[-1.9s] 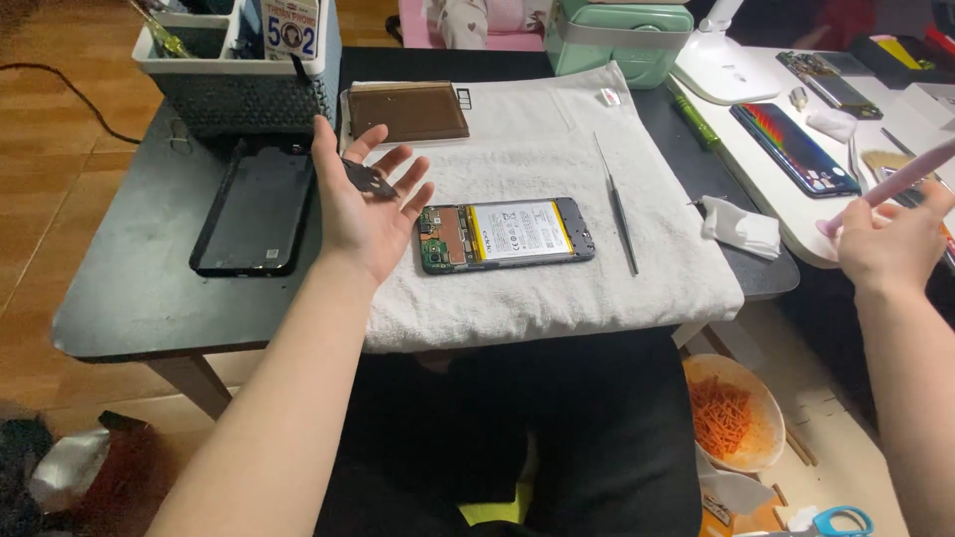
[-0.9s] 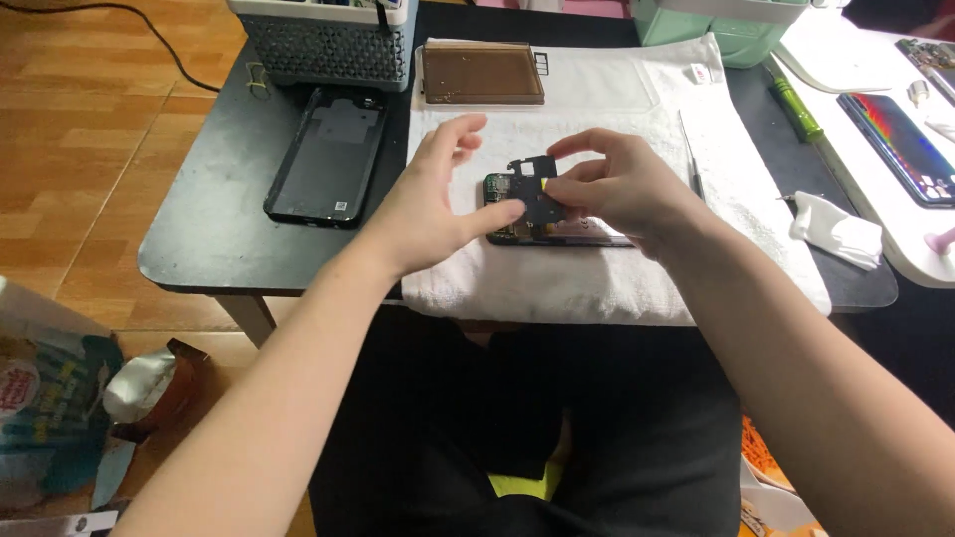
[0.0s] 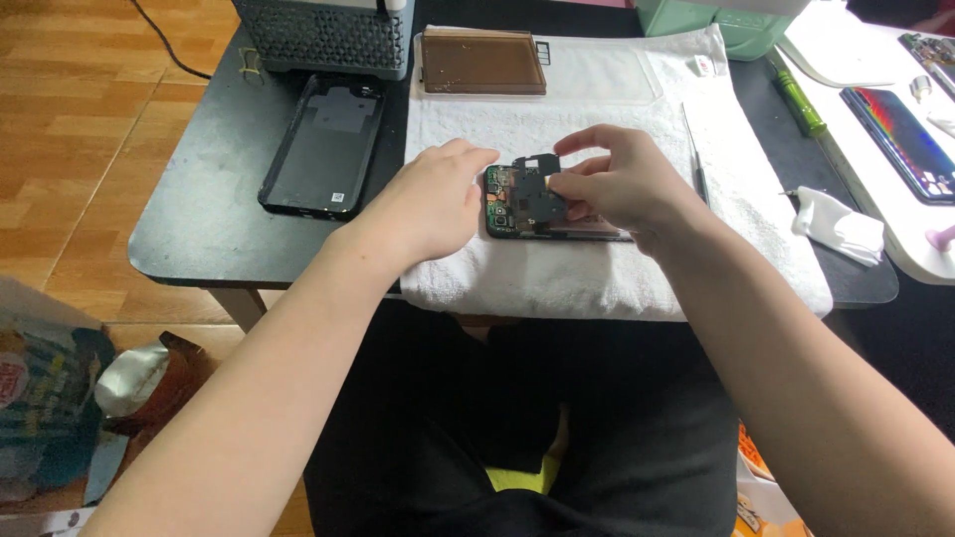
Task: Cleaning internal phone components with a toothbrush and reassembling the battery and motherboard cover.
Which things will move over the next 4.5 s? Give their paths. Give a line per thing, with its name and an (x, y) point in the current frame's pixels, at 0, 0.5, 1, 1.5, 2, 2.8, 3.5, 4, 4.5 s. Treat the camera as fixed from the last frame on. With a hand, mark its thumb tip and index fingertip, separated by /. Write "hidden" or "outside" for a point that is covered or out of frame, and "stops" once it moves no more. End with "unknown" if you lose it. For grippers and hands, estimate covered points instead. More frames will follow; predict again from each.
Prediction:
black motherboard cover plate: (537, 189) (559, 197) (517, 204) (513, 200) (515, 202) (517, 204) (535, 183) stops
left hand: (470, 185)/(493, 152) (481, 200)/(501, 181) (467, 186)/(491, 186) (459, 186)/(499, 175) (499, 213)/(498, 169) (475, 188)/(487, 172) (493, 156)/(498, 162) (501, 158)/(502, 165) (504, 169)/(504, 164)
right hand: (554, 188)/(556, 156) (581, 191)/(581, 165) (526, 238)/(534, 188) (522, 228)/(513, 183) (522, 232)/(512, 190) (524, 231)/(521, 173) (531, 232)/(556, 158) stops

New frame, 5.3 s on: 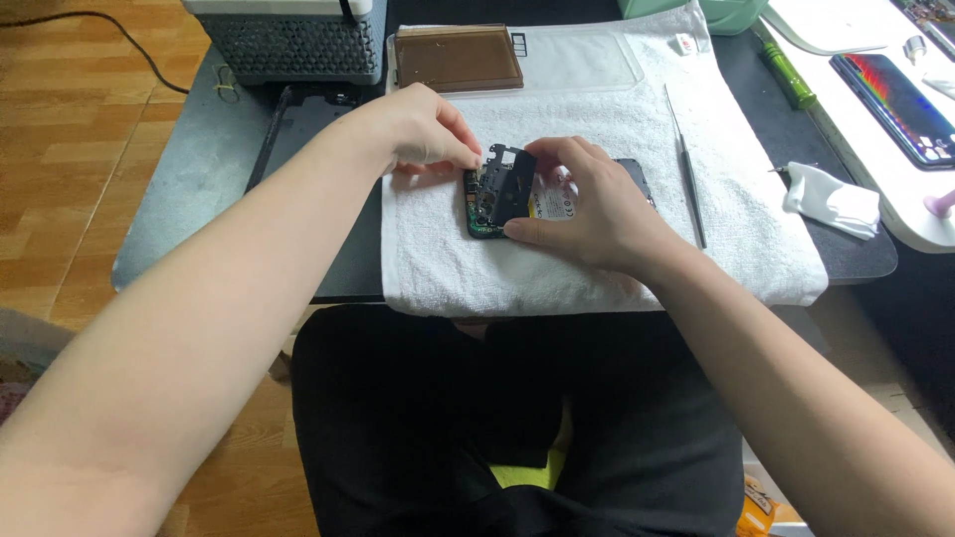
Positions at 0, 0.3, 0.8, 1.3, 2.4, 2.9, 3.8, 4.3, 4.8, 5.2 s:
black motherboard cover plate: (509, 183) (510, 184) (498, 196) (493, 200) (550, 169) (549, 170) (570, 184) (663, 172) (680, 138) (680, 138)
left hand: (478, 166)/(482, 161) (480, 166)/(481, 163) (473, 168)/(478, 165) (464, 172)/(474, 163) (443, 176)/(480, 156) (453, 189)/(479, 173) (481, 157)/(514, 141) (515, 181)/(532, 153) (523, 180)/(530, 160) (602, 181)/(604, 165)
right hand: (509, 231)/(527, 156) (509, 231)/(527, 158) (511, 231)/(502, 166) (508, 230)/(498, 171) (550, 220)/(572, 148) (548, 220)/(572, 148) (576, 233)/(596, 142) (638, 194)/(635, 154) (616, 193)/(614, 168) (615, 195)/(611, 164)

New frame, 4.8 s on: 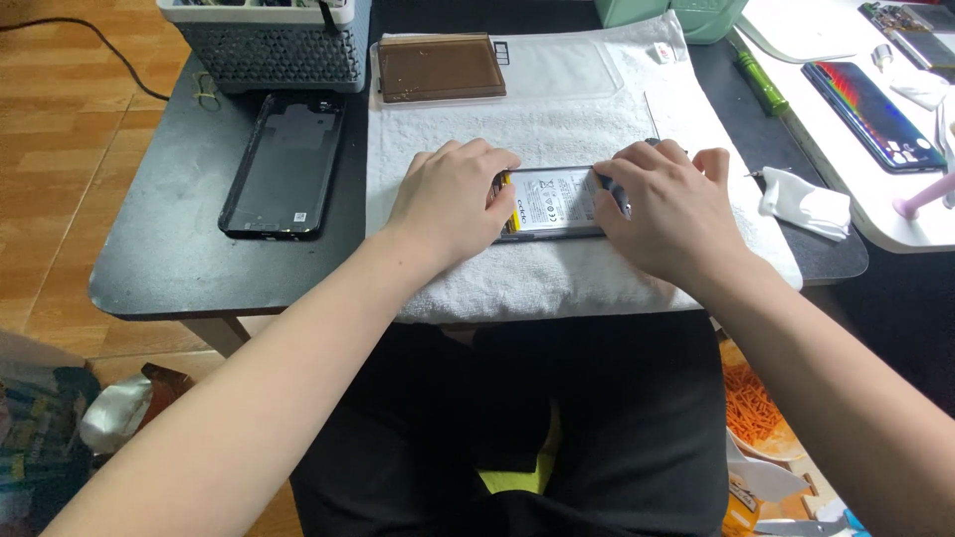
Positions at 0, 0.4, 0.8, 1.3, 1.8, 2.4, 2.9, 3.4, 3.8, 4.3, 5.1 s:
black motherboard cover plate: (657, 145) (657, 145) (657, 145) hidden hidden hidden hidden (660, 169) (673, 148) (478, 206) (476, 207)
black phone back cover: (284, 164) (284, 164) (284, 164) (284, 164) (284, 164) (284, 164) (284, 164) (284, 164) (284, 164) (284, 164) (257, 167)
left hand: (510, 187)/(516, 167) (588, 188)/(590, 171) (583, 187)/(587, 174) (533, 191)/(530, 186) (478, 197)/(472, 193) (485, 200)/(461, 186) (464, 193)/(456, 191) (468, 200)/(461, 184) (431, 187)/(465, 178) (417, 194)/(451, 192) (422, 176)/(445, 181)
right hand: (602, 199)/(599, 174) (601, 201)/(597, 170) (603, 199)/(598, 178) (609, 193)/(602, 179) (604, 188)/(602, 178) (603, 186)/(602, 175) (612, 187)/(602, 173) (661, 212)/(677, 135) (680, 181)/(689, 124) (500, 254)/(486, 175) (477, 219)/(482, 175)

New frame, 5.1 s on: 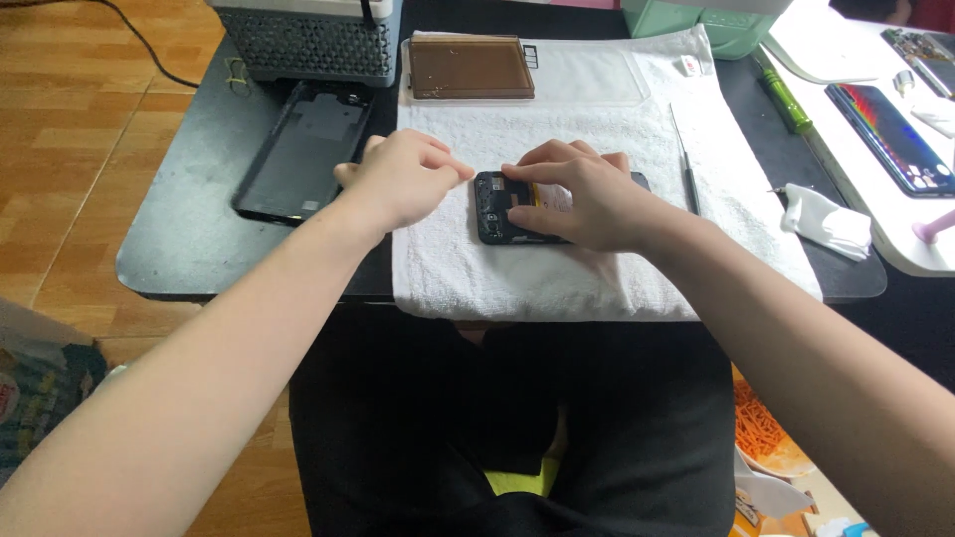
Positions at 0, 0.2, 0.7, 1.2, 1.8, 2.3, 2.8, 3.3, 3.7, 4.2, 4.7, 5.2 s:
left hand: (451, 172)/(471, 179) (460, 181)/(477, 165) (491, 201)/(479, 177) (485, 201)/(483, 176) (490, 207)/(494, 170) (493, 174)/(488, 181) (493, 178)/(469, 175) (484, 184)/(464, 176) (466, 191)/(478, 176) (482, 211)/(486, 197) (491, 231)/(484, 195) (502, 236)/(481, 195)
right hand: (505, 218)/(509, 175) (503, 217)/(511, 182) (506, 215)/(514, 180) (504, 220)/(513, 170) (508, 219)/(513, 172) (509, 217)/(514, 171) (509, 210)/(515, 184) (501, 229)/(501, 191) (497, 234)/(507, 185) (500, 236)/(510, 173) (497, 234)/(495, 171) (483, 186)/(492, 176)

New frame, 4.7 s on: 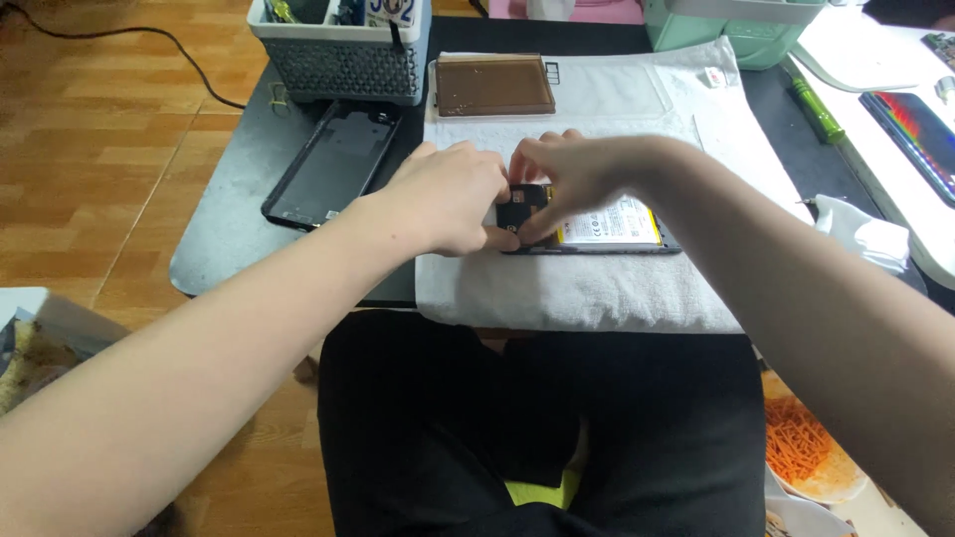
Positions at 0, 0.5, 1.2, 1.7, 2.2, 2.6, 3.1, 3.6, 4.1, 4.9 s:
left hand: (510, 239)/(504, 204) (521, 243)/(501, 204) (518, 252)/(506, 197) (520, 250)/(496, 217) (516, 246)/(503, 209) (521, 251)/(512, 224) (509, 205)/(507, 190) (512, 200)/(508, 193) (516, 191)/(492, 194) (499, 189)/(509, 200)
right hand: (516, 242)/(515, 181) (503, 196)/(512, 187) (524, 194)/(529, 190) (517, 198)/(546, 175) (512, 217)/(528, 187) (526, 261)/(524, 207) (536, 242)/(524, 192) (533, 243)/(524, 191) (532, 242)/(528, 193) (538, 245)/(532, 198)

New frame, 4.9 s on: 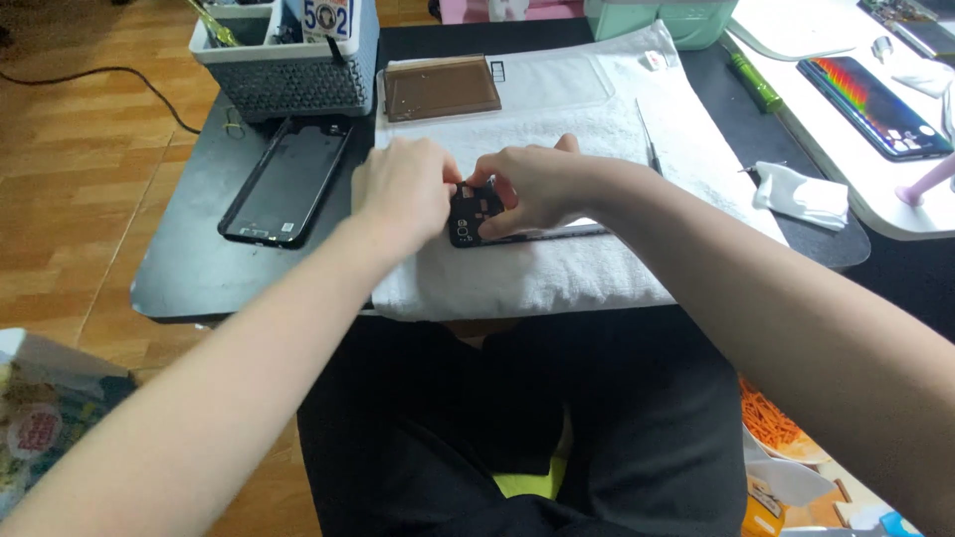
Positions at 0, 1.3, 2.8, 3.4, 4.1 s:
left hand: (446, 186)/(457, 197) (404, 192)/(448, 198) (441, 209)/(478, 182) (426, 218)/(453, 183) (424, 165)/(438, 173)

